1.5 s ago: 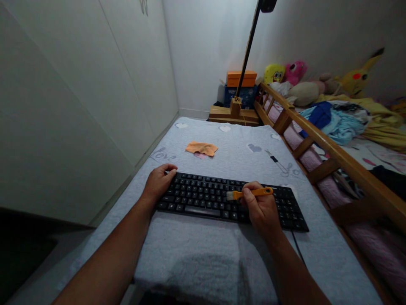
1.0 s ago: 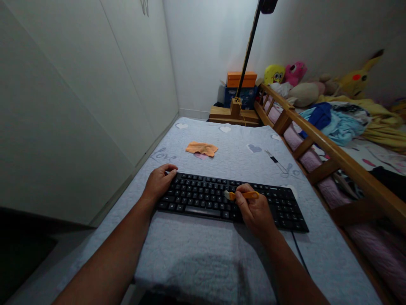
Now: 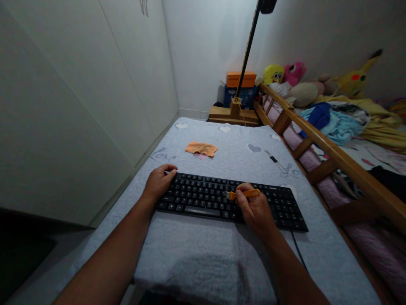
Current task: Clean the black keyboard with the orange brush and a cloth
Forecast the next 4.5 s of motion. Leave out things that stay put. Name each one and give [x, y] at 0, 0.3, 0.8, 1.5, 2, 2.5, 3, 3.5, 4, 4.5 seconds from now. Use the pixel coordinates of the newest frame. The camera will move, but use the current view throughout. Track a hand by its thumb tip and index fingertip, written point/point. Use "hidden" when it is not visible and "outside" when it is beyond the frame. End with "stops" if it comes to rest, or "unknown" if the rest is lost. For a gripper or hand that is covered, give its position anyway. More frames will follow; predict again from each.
orange brush: [243, 194] [245, 193] [241, 189] [243, 188] [238, 193] [238, 192] [238, 194] [241, 195] [233, 197] [233, 198]
right hand: [239, 190]/[237, 197] [241, 189]/[238, 195] [236, 187]/[233, 191] [238, 186]/[236, 191] [233, 190]/[231, 195] [233, 190]/[231, 196] [234, 191]/[232, 198] [236, 190]/[234, 199] [229, 195]/[227, 201] [227, 196]/[225, 202]

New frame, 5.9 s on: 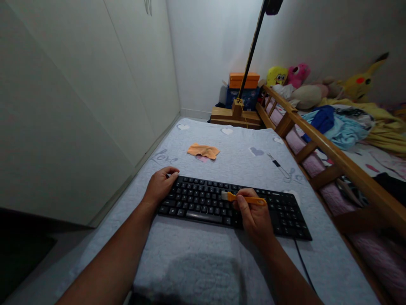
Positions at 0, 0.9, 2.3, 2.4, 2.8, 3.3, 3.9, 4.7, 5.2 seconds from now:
orange brush: [244, 199] [236, 186] [239, 185] [242, 184] [240, 184] [241, 183] [236, 184] [229, 186] [224, 185]
right hand: [239, 196]/[235, 200] [232, 184]/[229, 190] [235, 182]/[232, 188] [238, 181]/[235, 186] [236, 181]/[234, 185] [236, 181]/[233, 184] [230, 184]/[227, 184] [224, 186]/[221, 186] [220, 185]/[216, 185]

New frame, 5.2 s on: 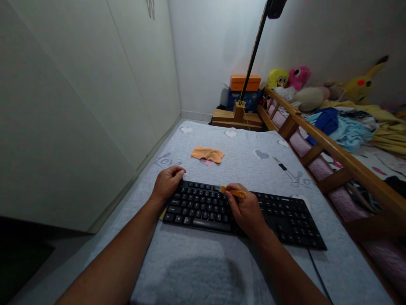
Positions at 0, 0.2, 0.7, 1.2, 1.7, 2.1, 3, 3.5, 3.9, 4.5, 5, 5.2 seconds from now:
orange brush: [233, 191] [234, 190] [230, 193] [250, 189] [231, 182] [242, 176] [257, 175] [250, 177] [255, 177] [238, 182] [228, 182] [226, 182]
right hand: [228, 191]/[224, 191] [229, 190]/[225, 189] [229, 194]/[222, 195] [244, 189]/[239, 190] [228, 183]/[223, 182] [235, 178]/[232, 179] [251, 174]/[249, 177] [245, 177]/[242, 180] [251, 177]/[247, 181] [233, 181]/[231, 183] [223, 183]/[220, 185] [221, 183]/[218, 185]

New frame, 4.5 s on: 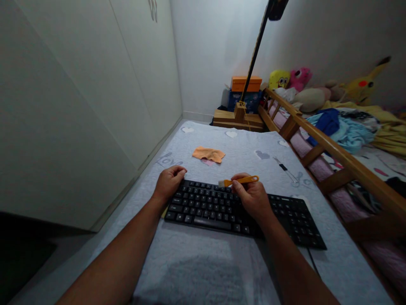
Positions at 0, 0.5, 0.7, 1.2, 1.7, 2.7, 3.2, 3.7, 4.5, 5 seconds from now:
orange brush: [239, 181] [229, 182] [227, 181] [228, 177] [210, 168] [211, 170] [224, 170] [226, 172] [215, 173] [202, 182]
right hand: [234, 181]/[231, 182] [224, 182]/[221, 184] [222, 182]/[219, 184] [223, 177]/[220, 177] [206, 169]/[205, 170] [206, 172]/[206, 174] [219, 172]/[219, 173] [222, 173]/[222, 176] [211, 175]/[208, 176] [200, 184]/[194, 186]

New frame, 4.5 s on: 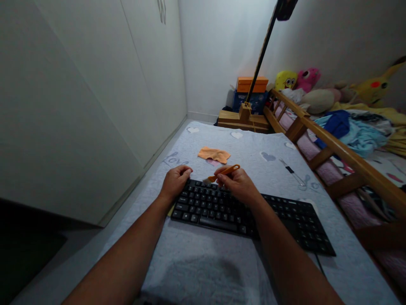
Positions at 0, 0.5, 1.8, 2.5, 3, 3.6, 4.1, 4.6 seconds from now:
orange brush: [222, 174] [208, 182] [235, 186] [231, 189] [231, 191] [228, 193] [229, 197] [232, 191]
right hand: [218, 175]/[215, 176] [206, 184]/[201, 185] [232, 186]/[227, 189] [227, 189]/[224, 193] [227, 190]/[223, 195] [223, 194]/[219, 197] [225, 197]/[221, 200] [227, 189]/[226, 194]

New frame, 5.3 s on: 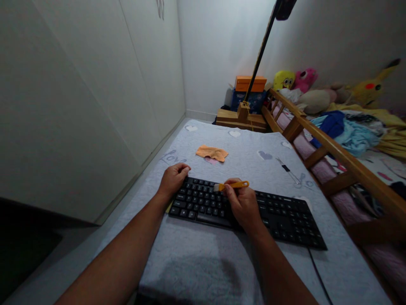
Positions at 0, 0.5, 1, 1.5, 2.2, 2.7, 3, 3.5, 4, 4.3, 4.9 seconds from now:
orange brush: [232, 186] [237, 185] [237, 186] [235, 187] [238, 187] [238, 186] [245, 184] [242, 186] [248, 183] [251, 186] [251, 186]
right hand: [226, 185]/[223, 188] [232, 183]/[229, 187] [232, 184]/[228, 187] [230, 185]/[227, 189] [234, 185]/[231, 190] [234, 184]/[231, 189] [240, 182]/[236, 186] [240, 183]/[236, 187] [243, 181]/[240, 185] [245, 183]/[244, 189] [246, 183]/[243, 188]

